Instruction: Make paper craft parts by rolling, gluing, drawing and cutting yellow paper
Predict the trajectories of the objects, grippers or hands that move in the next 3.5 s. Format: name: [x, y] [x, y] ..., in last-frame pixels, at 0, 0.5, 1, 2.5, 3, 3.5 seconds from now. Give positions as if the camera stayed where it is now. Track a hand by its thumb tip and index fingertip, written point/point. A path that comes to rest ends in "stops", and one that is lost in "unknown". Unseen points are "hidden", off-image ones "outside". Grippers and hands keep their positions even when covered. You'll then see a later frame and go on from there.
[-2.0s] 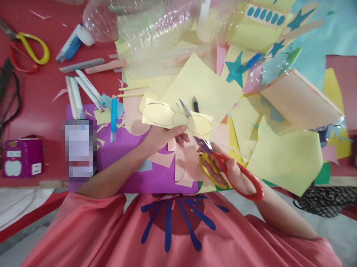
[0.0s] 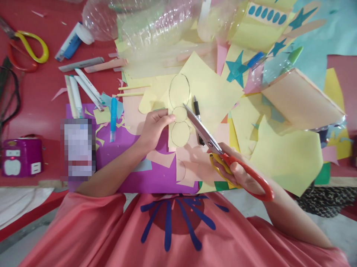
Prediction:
yellow paper piece with three drawn ovals: [180, 114] [179, 115] [180, 122] [188, 127] [187, 129] [190, 136]
left hand: [175, 117]/[166, 127] [175, 116]/[164, 126] [180, 115]/[175, 124] [191, 127]/[187, 132] [182, 119]/[180, 129] [188, 123]/[184, 126]

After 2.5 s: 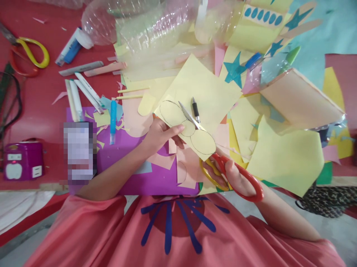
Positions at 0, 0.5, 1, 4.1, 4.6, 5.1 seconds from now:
scissors with red and yellow handles: [213, 156] [215, 156] [216, 156] hidden [219, 156] [222, 148]
yellow paper piece with three drawn ovals: [187, 128] [186, 130] [189, 138] [178, 152] [174, 152] [172, 144]
left hand: [190, 129]/[187, 134] [181, 120]/[179, 130] [187, 125]/[183, 127] [184, 130]/[176, 141] [185, 131]/[177, 141] [183, 125]/[178, 133]

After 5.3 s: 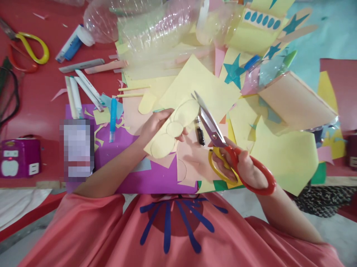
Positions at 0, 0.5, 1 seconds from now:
scissors with red and yellow handles: [222, 145] [201, 130] [204, 129]
yellow paper piece with three drawn ovals: [174, 129] [155, 109] [155, 107]
left hand: [179, 115]/[180, 124] [172, 104]/[176, 115] [166, 104]/[171, 121]
right hand: [242, 150]/[209, 150] [217, 124]/[189, 134] [222, 127]/[192, 136]

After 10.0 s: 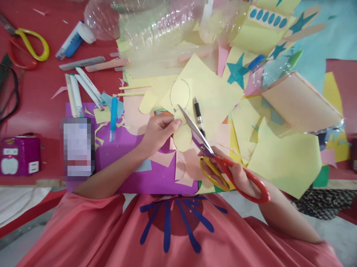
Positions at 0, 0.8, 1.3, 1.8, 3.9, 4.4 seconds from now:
yellow paper piece with three drawn ovals: [180, 116] [178, 119] [179, 119] [179, 119] [178, 124] [177, 124]
left hand: [181, 121]/[166, 135] [189, 124]/[179, 138] [195, 127]/[183, 137] [187, 126]/[180, 139] [182, 120]/[177, 135] [178, 116]/[167, 131]

